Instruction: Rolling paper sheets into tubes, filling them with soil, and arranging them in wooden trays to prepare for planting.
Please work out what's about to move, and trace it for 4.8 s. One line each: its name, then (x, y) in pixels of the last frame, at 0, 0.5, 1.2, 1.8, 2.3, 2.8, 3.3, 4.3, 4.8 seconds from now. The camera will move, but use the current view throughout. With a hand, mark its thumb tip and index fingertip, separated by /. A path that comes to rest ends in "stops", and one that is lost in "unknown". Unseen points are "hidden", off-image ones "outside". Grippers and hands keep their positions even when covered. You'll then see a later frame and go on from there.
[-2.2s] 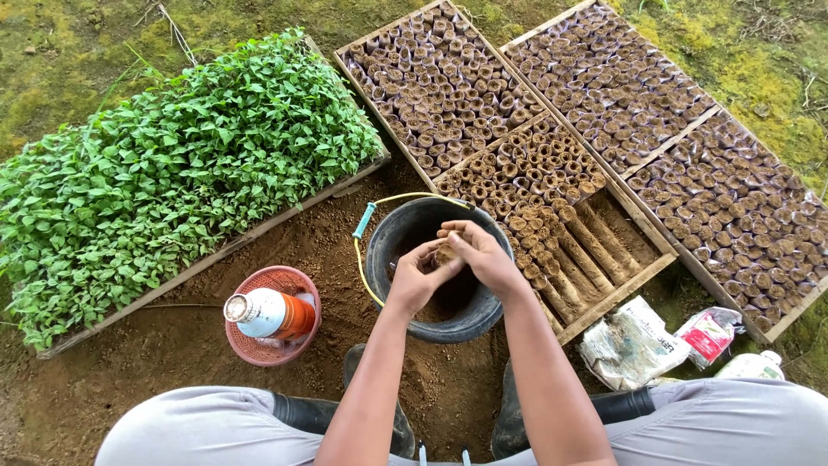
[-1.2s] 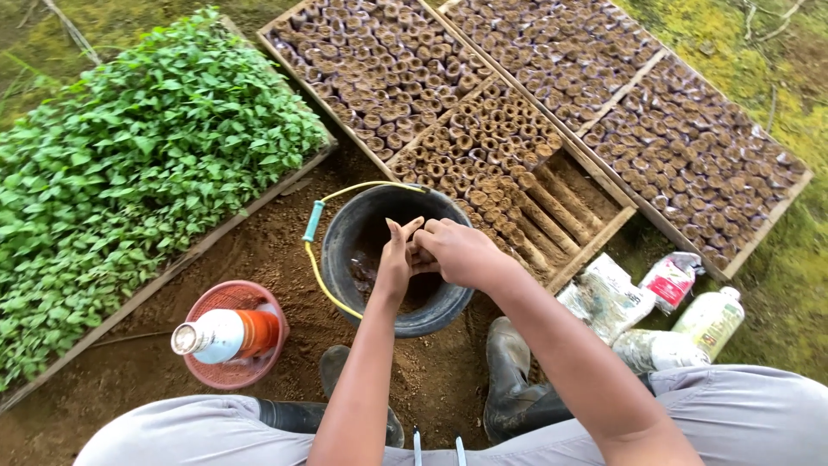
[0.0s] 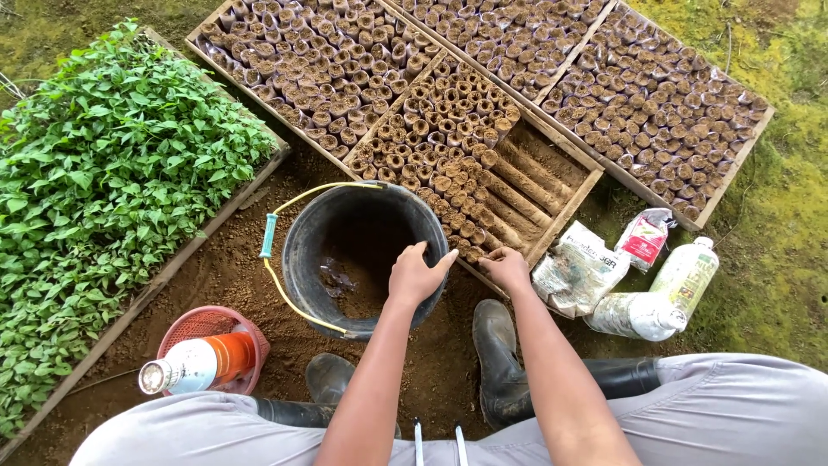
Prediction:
small thin planting tube sleeve: hidden hidden hidden hidden hidden (349, 262) (345, 256) (338, 253) (336, 248)
left hand: (450, 255)/(423, 247) (446, 257)/(419, 249) (362, 284)/(344, 274) (325, 284)/(324, 281) (312, 285)/(315, 282) (322, 276)/(316, 274) (340, 264)/(339, 265) (320, 252)/(332, 266) (322, 250)/(332, 252)
right hand: (482, 264)/(490, 259) (480, 264)/(492, 262) (365, 249)/(362, 244) (328, 281)/(324, 271) (336, 289)/(340, 286) (352, 270)/(348, 256) (357, 269)/(355, 240) (349, 243)/(347, 262) (343, 252)/(350, 258)

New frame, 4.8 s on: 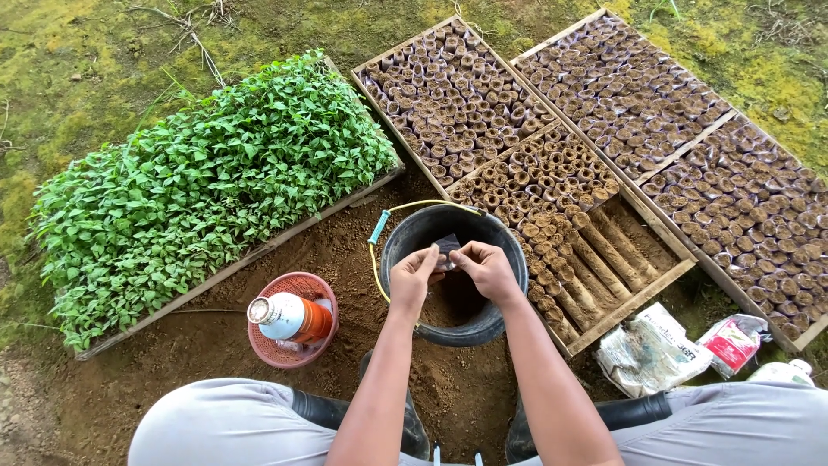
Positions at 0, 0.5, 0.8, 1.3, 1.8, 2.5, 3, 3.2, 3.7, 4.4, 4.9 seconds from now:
small thin planting tube sleeve: (445, 251) (446, 253) (445, 257) (444, 253) (456, 243) (461, 250) (463, 249) (465, 247) (462, 255) (424, 255) (428, 257)
left hand: (435, 248)/(439, 254) (442, 251)/(438, 254) (446, 258)/(445, 258) (436, 253)/(436, 255) (443, 250)/(439, 242) (469, 267)/(463, 250) (475, 272)/(466, 259) (476, 273)/(464, 258) (483, 285)/(469, 264) (443, 290)/(428, 264) (440, 293)/(431, 266)
right hand: (449, 256)/(453, 263) (446, 264)/(459, 266) (446, 273)/(454, 269) (454, 249)/(456, 254) (469, 239)/(474, 229) (466, 247)/(471, 235) (473, 241)/(477, 232) (478, 238)/(480, 231) (472, 238)/(477, 231) (456, 277)/(451, 279) (442, 314)/(453, 316)

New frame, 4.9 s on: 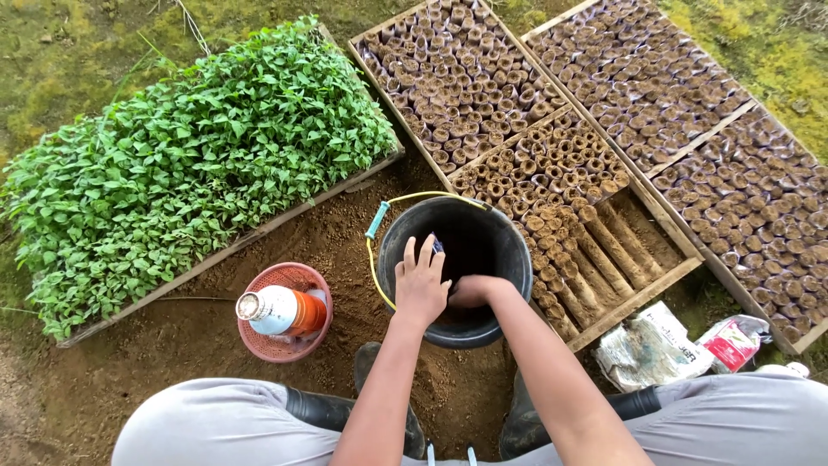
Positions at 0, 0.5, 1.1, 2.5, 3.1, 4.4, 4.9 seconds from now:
small thin planting tube sleeve: (436, 246) (439, 253) (449, 258) (437, 249) stops
left hand: (447, 284)/(439, 256) (447, 289)/(442, 264) (460, 301)/(457, 273) (441, 286)/(441, 259) (434, 285)/(445, 260) (444, 287)/(444, 261) (441, 290)/(445, 262)
right hand: (447, 304)/(457, 305) (463, 295)/(455, 288) (462, 269)/(455, 259) (466, 302)/(464, 303) (459, 291)/(455, 287) (473, 256)/(454, 252) (442, 295)/(437, 307)

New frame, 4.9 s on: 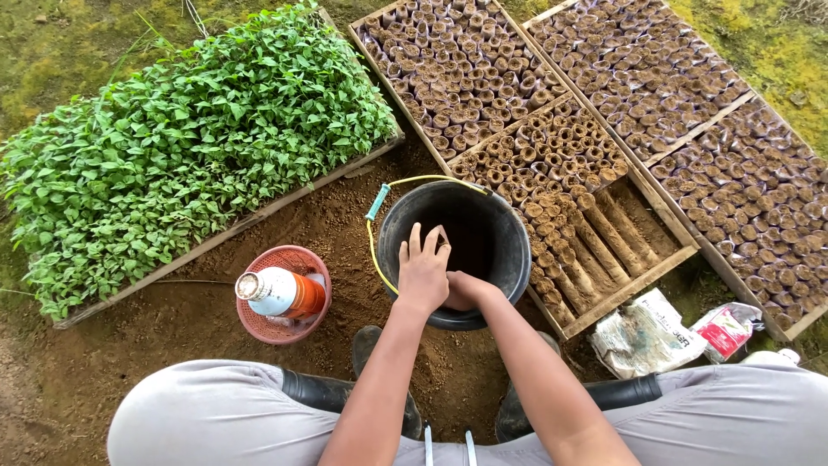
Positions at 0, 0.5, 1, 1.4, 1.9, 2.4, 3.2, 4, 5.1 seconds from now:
small thin planting tube sleeve: (441, 239) (446, 240) (455, 239) (460, 240) (441, 226) (441, 233) (445, 234) (442, 235) (452, 242)
left hand: (441, 275)/(445, 248) (441, 275)/(450, 249) (454, 268)/(456, 246) (464, 259)/(466, 232) (463, 233)/(435, 206) (451, 242)/(451, 219) (456, 251)/(454, 222) (460, 245)/(449, 219) (471, 255)/(461, 228)
right hand: (441, 282)/(436, 294) (458, 245)/(453, 237) (465, 232)/(456, 229) (464, 229)/(456, 224) (448, 226)/(447, 226) (439, 239)/(433, 213) (446, 251)/(443, 229) (467, 238)/(465, 238) (522, 181)/(498, 206)

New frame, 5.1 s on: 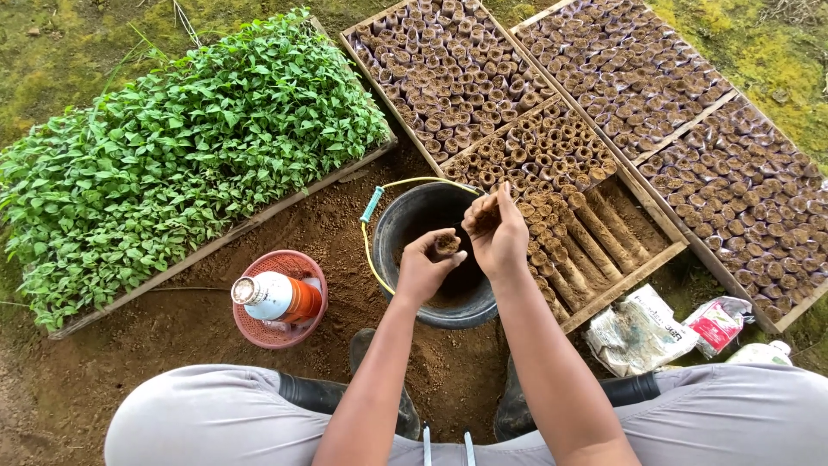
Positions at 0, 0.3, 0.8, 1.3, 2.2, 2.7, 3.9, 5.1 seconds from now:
left hand: (463, 258)/(452, 232) (467, 260)/(460, 239) (465, 255)/(455, 228) (462, 252)/(458, 230) (461, 258)/(446, 230) (460, 255)/(445, 226) (464, 258)/(456, 233) (417, 223)/(436, 226)
right hand: (511, 184)/(488, 209) (474, 195)/(458, 225) (446, 227)/(443, 201) (441, 240)/(440, 210) (434, 309)/(434, 306) (484, 213)/(475, 231) (442, 235)/(443, 205) (442, 236)/(443, 214)

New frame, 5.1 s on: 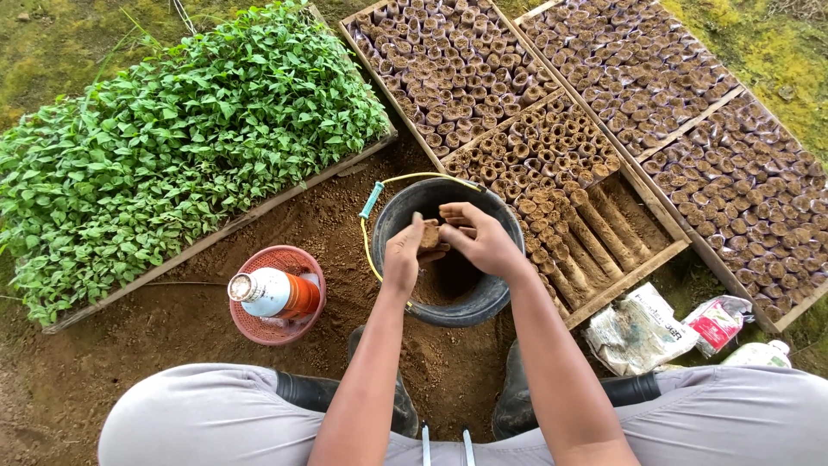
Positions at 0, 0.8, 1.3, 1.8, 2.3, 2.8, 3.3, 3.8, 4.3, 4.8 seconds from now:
small thin planting tube sleeve: (431, 237) (434, 247) (555, 229) (601, 243) (586, 233) (583, 232) (586, 234) hidden hidden hidden
left hand: (417, 218)/(436, 221) (407, 220)/(424, 216) (516, 259)/(492, 252) (532, 275)/(500, 243) (530, 280)/(501, 243) (530, 279)/(500, 242) (531, 283)/(501, 245) (506, 248)/(487, 233) (391, 236)/(391, 235) (394, 239)/(398, 246)
right hand: (441, 232)/(443, 209) (445, 265)/(438, 240) (549, 242)/(555, 233) (581, 247)/(588, 246) (573, 228)/(579, 231) (572, 223)/(576, 230) (573, 224)/(580, 233) (543, 186)/(544, 190) (415, 252)/(408, 241) (428, 252)/(422, 246)

